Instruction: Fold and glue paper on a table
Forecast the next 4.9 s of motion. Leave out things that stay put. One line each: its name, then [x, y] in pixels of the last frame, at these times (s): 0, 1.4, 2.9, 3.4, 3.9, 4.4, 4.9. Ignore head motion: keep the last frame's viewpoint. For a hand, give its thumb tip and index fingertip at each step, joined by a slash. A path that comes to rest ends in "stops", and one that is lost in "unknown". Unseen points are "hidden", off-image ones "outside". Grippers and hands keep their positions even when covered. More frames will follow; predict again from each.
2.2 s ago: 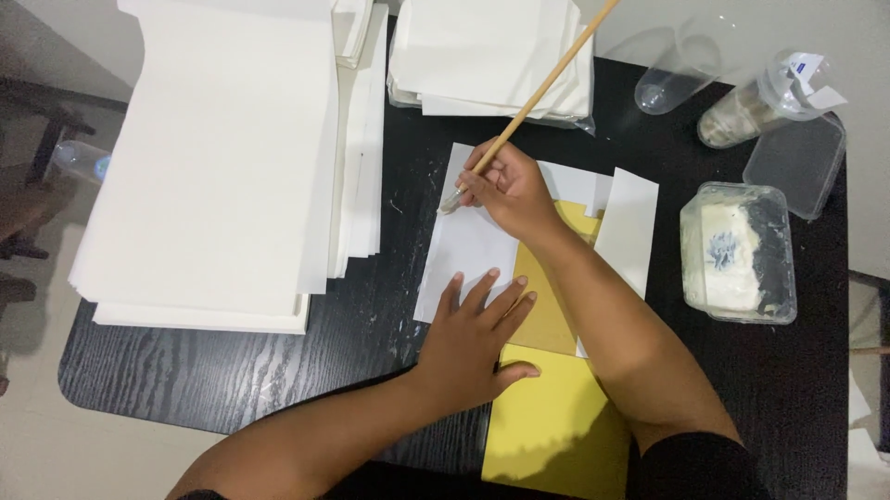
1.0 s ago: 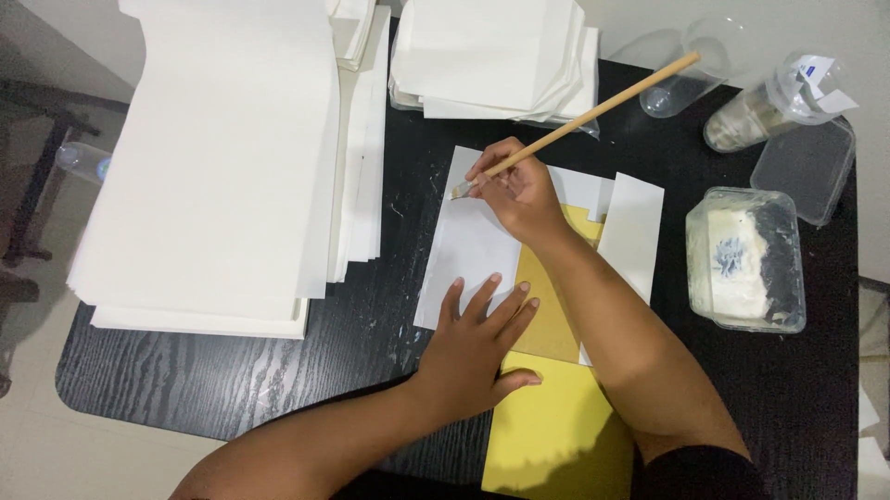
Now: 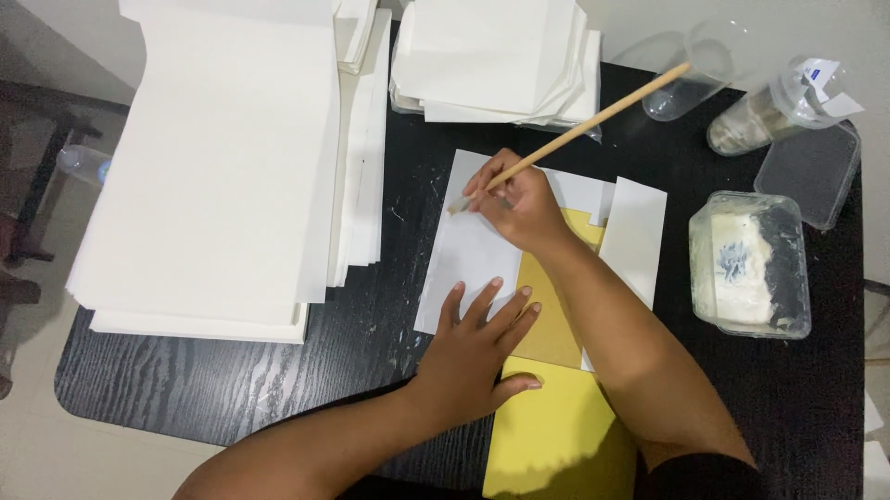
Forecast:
wooden glue brush: [570, 136] [597, 164] [593, 179] [596, 136] [595, 140] [598, 175] [591, 175]
left hand: [541, 386]/[535, 308] [534, 380]/[534, 309] [523, 364]/[529, 308] stops
right hand: [472, 193]/[484, 189] [485, 160]/[496, 162] [486, 181]/[490, 182] [498, 144]/[497, 152] [500, 145]/[500, 146] [496, 166]/[500, 161] [501, 162]/[503, 157]

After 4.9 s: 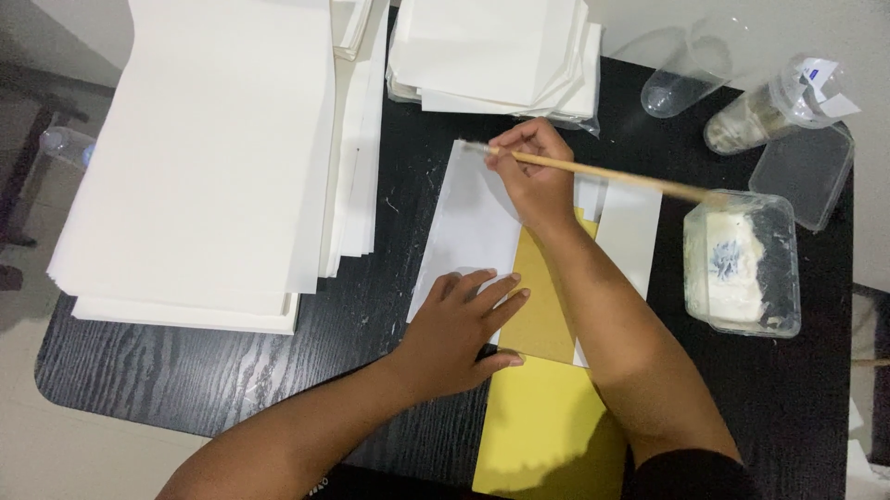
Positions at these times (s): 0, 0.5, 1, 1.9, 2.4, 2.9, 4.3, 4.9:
wooden glue brush: [590, 169] [596, 171] [543, 216] [802, 302] [759, 255] [765, 270] [769, 276] [769, 276]
left hand: [520, 362]/[523, 298] [520, 361]/[525, 295] [520, 361]/[525, 298] [516, 360]/[526, 296] [523, 363]/[526, 295] [522, 366]/[527, 297] [524, 218]/[506, 174] [538, 152]/[502, 132]
right hand: [499, 155]/[502, 149] [498, 155]/[503, 153] [476, 168]/[471, 166] [757, 229]/[748, 226] [819, 263]/[783, 217] [814, 271]/[802, 214] [582, 256]/[616, 208] [583, 257]/[615, 209]

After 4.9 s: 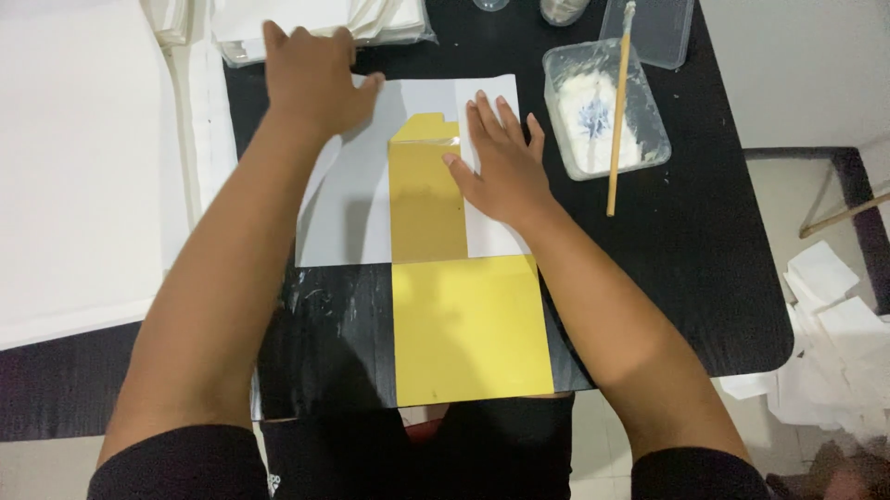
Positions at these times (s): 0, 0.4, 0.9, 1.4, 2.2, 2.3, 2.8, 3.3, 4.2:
white paper sheet: [385, 174] [385, 171] [382, 171] [381, 175] [433, 168] [440, 162] [450, 165] [456, 164] [460, 157]
left hand: [380, 72]/[342, 65] [326, 113]/[293, 79] [345, 155]/[295, 127] [364, 266]/[325, 186] [421, 242]/[408, 180] [418, 238]/[408, 178] [415, 237]/[422, 185] [465, 253]/[473, 209] [474, 233]/[477, 181]
right hand: [450, 154]/[470, 102] [449, 153]/[469, 102] [447, 152]/[471, 106] [452, 144]/[467, 103] [467, 138]/[469, 103] [471, 136]/[469, 102] [491, 109]/[493, 83] [492, 115]/[495, 83] [498, 129]/[504, 86]

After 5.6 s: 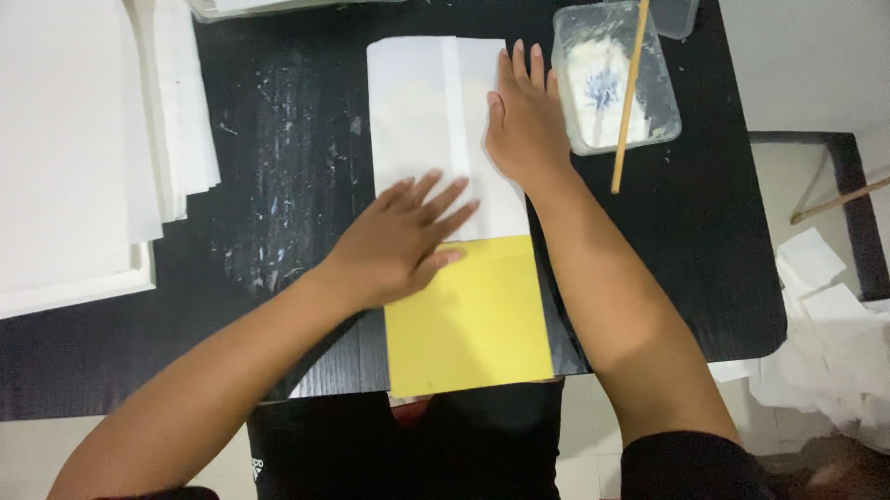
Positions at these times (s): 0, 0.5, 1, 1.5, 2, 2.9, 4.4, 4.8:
white paper sheet: [448, 139] [448, 140] [449, 145] [445, 141] [448, 144] [445, 138] [416, 140] [415, 136]
yellow cardboard template: [459, 247] [448, 251] [448, 248] [455, 252] [448, 249] [450, 249] [426, 242] [426, 242]
left hand: [458, 255]/[476, 203] [463, 196]/[463, 137] [477, 95]/[478, 53] [470, 286]/[478, 206] [475, 143]/[472, 88] [455, 224]/[420, 206] [394, 109]/[384, 81] [390, 105]/[382, 83]
right hand: [495, 94]/[504, 52] [484, 101]/[493, 58] [484, 101]/[489, 63] [486, 101]/[490, 64] [487, 103]/[491, 64] [481, 103]/[486, 60] [418, 109]/[434, 63] [427, 99]/[421, 89]

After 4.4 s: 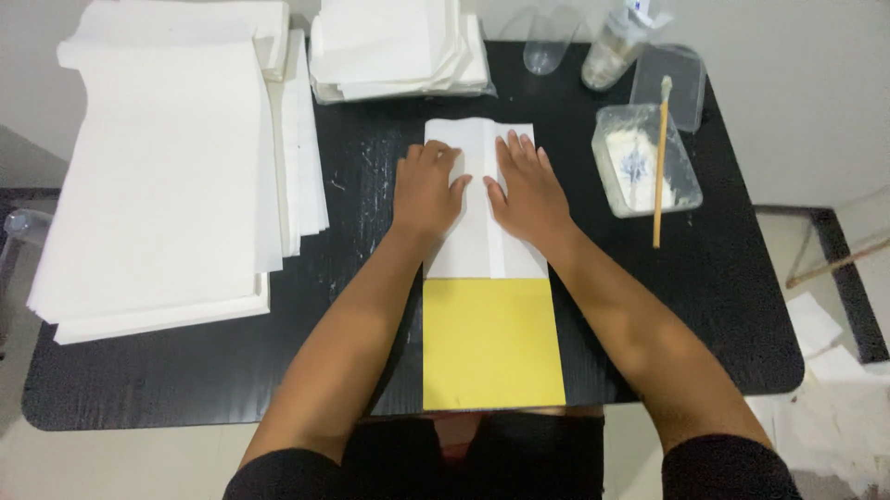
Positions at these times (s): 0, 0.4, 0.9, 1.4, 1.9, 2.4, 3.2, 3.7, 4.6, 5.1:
yellow cardboard template: [487, 285] [487, 285] [487, 285] [485, 284] [487, 280] [492, 274] stops
left hand: [467, 174]/[458, 152] [463, 170]/[455, 153] [460, 168]/[439, 154] [459, 172]/[447, 150] [457, 173]/[467, 154] [466, 198]/[487, 164] [484, 172]/[486, 169] [510, 177]/[497, 180] [506, 163]/[482, 151] [505, 217]/[483, 158]
right hand: [487, 175]/[499, 140] [495, 167]/[489, 159] [504, 164]/[512, 154] [499, 169]/[518, 152] [504, 170]/[507, 154] [520, 183]/[500, 163] [518, 183]/[503, 158] [521, 183]/[504, 140] [522, 186]/[506, 140] [496, 171]/[489, 143]

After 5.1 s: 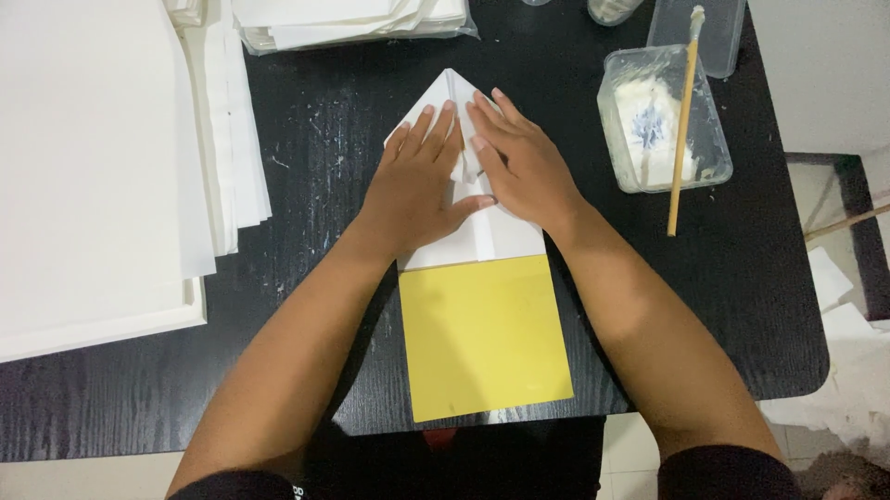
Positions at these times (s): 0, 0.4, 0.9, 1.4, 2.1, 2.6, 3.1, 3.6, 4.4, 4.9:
left hand: [488, 197]/[461, 123] [484, 196]/[455, 139] [464, 163]/[459, 174] [489, 170]/[467, 176] [480, 161]/[477, 164] [485, 164]/[479, 151] [486, 154]/[482, 164] [486, 149]/[481, 156] [483, 160]/[477, 143] [488, 212]/[463, 137]
right hand: [476, 141]/[468, 104] [474, 146]/[466, 107] [488, 132]/[475, 95] [483, 134]/[473, 95] [490, 132]/[476, 96] [486, 130]/[473, 93] [491, 127]/[475, 92] [490, 130]/[474, 94] [484, 131]/[470, 99] [476, 146]/[468, 107]

